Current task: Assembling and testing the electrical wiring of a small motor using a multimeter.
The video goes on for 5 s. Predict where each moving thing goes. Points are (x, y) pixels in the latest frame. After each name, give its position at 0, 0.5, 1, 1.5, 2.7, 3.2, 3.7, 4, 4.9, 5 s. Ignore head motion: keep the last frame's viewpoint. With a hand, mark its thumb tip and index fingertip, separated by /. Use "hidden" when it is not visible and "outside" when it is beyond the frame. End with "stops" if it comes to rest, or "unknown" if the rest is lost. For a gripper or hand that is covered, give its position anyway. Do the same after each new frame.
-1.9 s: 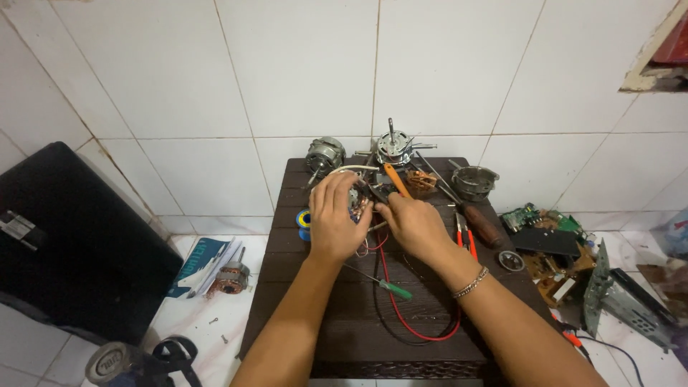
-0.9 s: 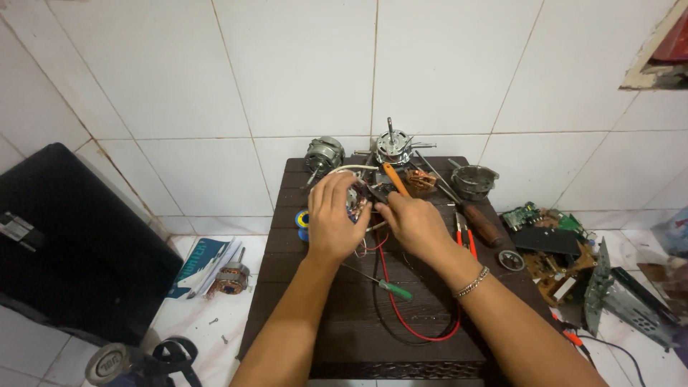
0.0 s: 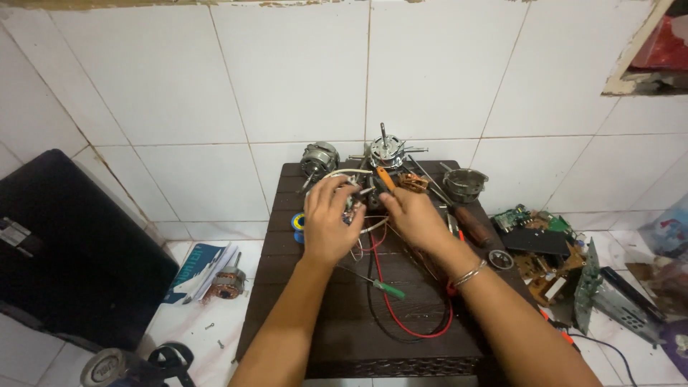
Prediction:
yellow-handled cutting pliers: (385, 199) (409, 199) (426, 182) (421, 179) hidden hidden (435, 218) stops
copper-wound motor stator with lead wires: (349, 207) (361, 226) (363, 229) stops
left hand: (361, 207)/(356, 190) (374, 246)/(371, 215) (385, 245)/(382, 208) (378, 218)/(377, 216) (356, 196)/(363, 196) (353, 195)/(357, 197) (352, 194)/(354, 196) (354, 195)/(354, 195) (400, 252)/(425, 243) (392, 211)/(403, 192)
right hand: (380, 202)/(392, 216) (409, 192)/(417, 213) (431, 171)/(442, 197) (424, 177)/(425, 185) (414, 208)/(415, 198) (392, 233)/(391, 236) (383, 229)/(390, 224) (380, 231)/(382, 225) (467, 158)/(466, 156) (431, 173)/(431, 167)

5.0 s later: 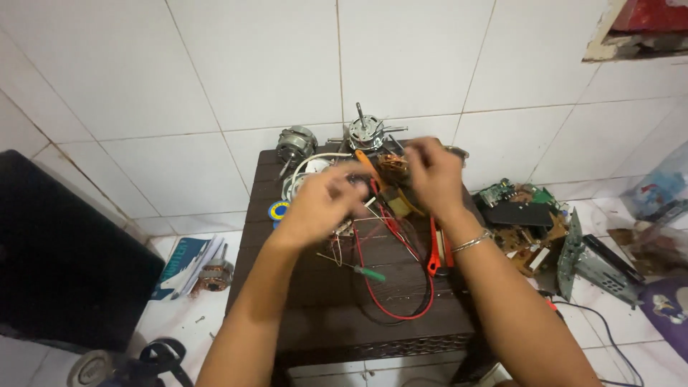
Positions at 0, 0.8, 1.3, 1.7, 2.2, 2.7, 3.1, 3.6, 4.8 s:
yellow-handled cutting pliers: (412, 198) (412, 198) (412, 198) (412, 198) (412, 198) (412, 198) (410, 193) (394, 164) (471, 133)
thin strand of wire: (385, 170) (355, 175) (357, 171) (375, 173) (368, 165) (361, 161) (350, 161) (343, 158) (327, 159)
left hand: (364, 194)/(375, 173) (322, 152)/(342, 159) (366, 175)/(376, 182) (368, 176)/(378, 180) (355, 165)/(362, 155) (346, 163)/(353, 153) (341, 163)/(354, 156) (334, 159)/(342, 155) (312, 155)/(321, 154)
right hand: (407, 151)/(407, 145) (371, 200)/(370, 203) (367, 181)/(355, 166) (378, 171)/(378, 166) (376, 170)/(373, 168) (414, 148)/(405, 151) (398, 187)/(404, 185) (403, 155)/(403, 165) (490, 129)/(484, 134)

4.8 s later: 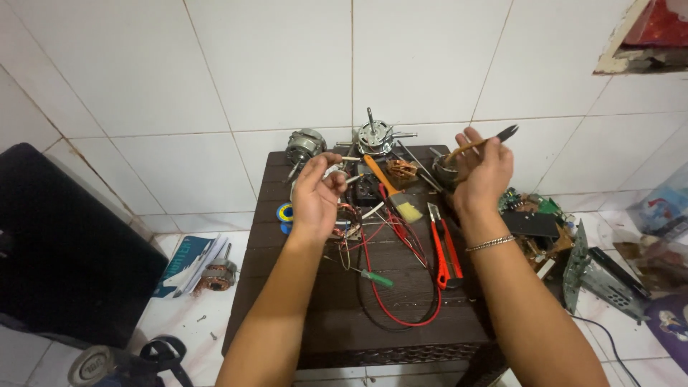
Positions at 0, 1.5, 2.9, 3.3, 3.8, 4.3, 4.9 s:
yellow-handled cutting pliers: (480, 142) (366, 193) (429, 200) stops
thin strand of wire: (335, 163) (334, 163) (363, 173) (362, 175) (357, 178) (365, 182) (363, 182)
left hand: (321, 159)/(330, 158) (323, 158)/(332, 150) (357, 167)/(363, 161) (353, 165)/(356, 159) (348, 164)/(351, 159) (348, 163)/(353, 168) (319, 155)/(323, 158)
right hand: (499, 138)/(492, 143) (369, 197)/(376, 191) (371, 180)/(365, 181) (373, 181)/(361, 190) (365, 192)/(360, 204) (371, 190)/(375, 207) (384, 195)/(386, 194)

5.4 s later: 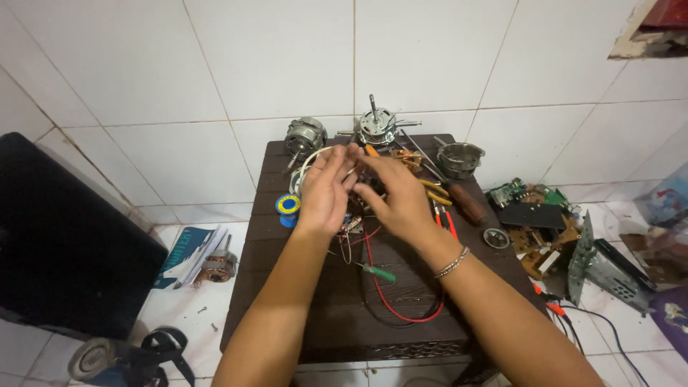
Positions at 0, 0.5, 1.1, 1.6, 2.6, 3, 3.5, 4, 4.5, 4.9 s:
thin strand of wire: (355, 170) (362, 168) (365, 169) (370, 170) (364, 173) (364, 173) (362, 172) stops
left hand: (338, 148)/(343, 150) (349, 153)/(354, 156) (359, 156)/(359, 171) (370, 164)/(370, 160) (362, 160)/(363, 151) (366, 162)/(367, 151) (362, 159)/(362, 149) (355, 156)/(356, 148) (355, 153)/(361, 146) (347, 151)/(351, 148)
right hand: (355, 187)/(361, 159) (369, 176)/(365, 175) (370, 180)/(365, 184) (368, 176)/(363, 181) (368, 182)/(359, 182) (366, 181)/(361, 184) (366, 183)/(359, 185) (368, 180)/(362, 185) (364, 184)/(359, 192) (360, 185)/(355, 196)

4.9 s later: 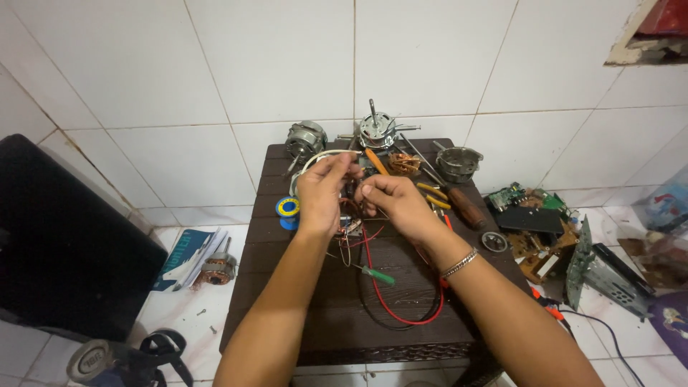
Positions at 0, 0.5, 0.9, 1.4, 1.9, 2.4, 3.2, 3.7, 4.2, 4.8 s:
thin strand of wire: (357, 174) (356, 166) (354, 170) (377, 165) (375, 171) (378, 167) (385, 181) (388, 184) (389, 183) (378, 176)
left hand: (346, 155)/(350, 152) (338, 151)/(341, 150) (341, 152)/(343, 150) (358, 169)/(355, 172) (356, 178)/(358, 177) (373, 167)/(378, 164) (387, 181)/(385, 179) (393, 184)/(389, 182) (391, 185)/(390, 183) (369, 182)/(367, 180)
right hand: (359, 189)/(354, 199) (373, 174)/(356, 173) (364, 185)/(358, 180) (397, 161)/(394, 172) (392, 168)/(392, 177) (385, 167)/(379, 177) (360, 186)/(353, 157) (356, 188)/(352, 160) (359, 194)/(353, 166) (383, 174)/(379, 158)

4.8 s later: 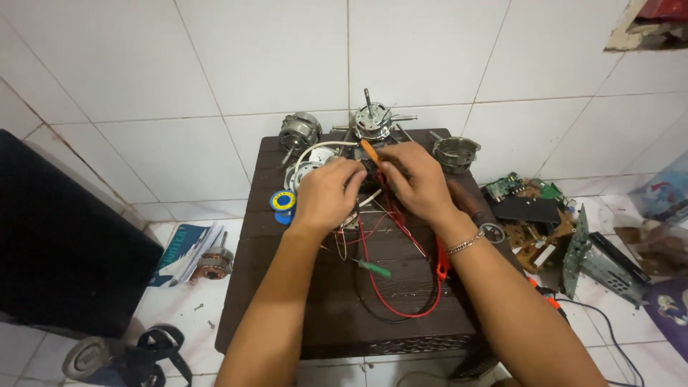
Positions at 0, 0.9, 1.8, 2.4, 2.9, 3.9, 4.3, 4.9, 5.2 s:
left hand: (364, 174)/(362, 172) (358, 167)/(358, 162) (358, 169)/(359, 167) (363, 172)/(364, 168) (355, 167)/(357, 164) (355, 169)/(354, 166) (355, 172)/(356, 168) (347, 167)/(347, 162) (347, 168)/(349, 164)
right hand: (379, 165)/(374, 150) (398, 152)/(393, 158) (389, 156)/(387, 171) (380, 166)/(382, 169) (386, 166)/(386, 148) (383, 165)/(385, 158) (393, 160)/(396, 161) (398, 160)/(397, 146) (391, 163)/(391, 157)

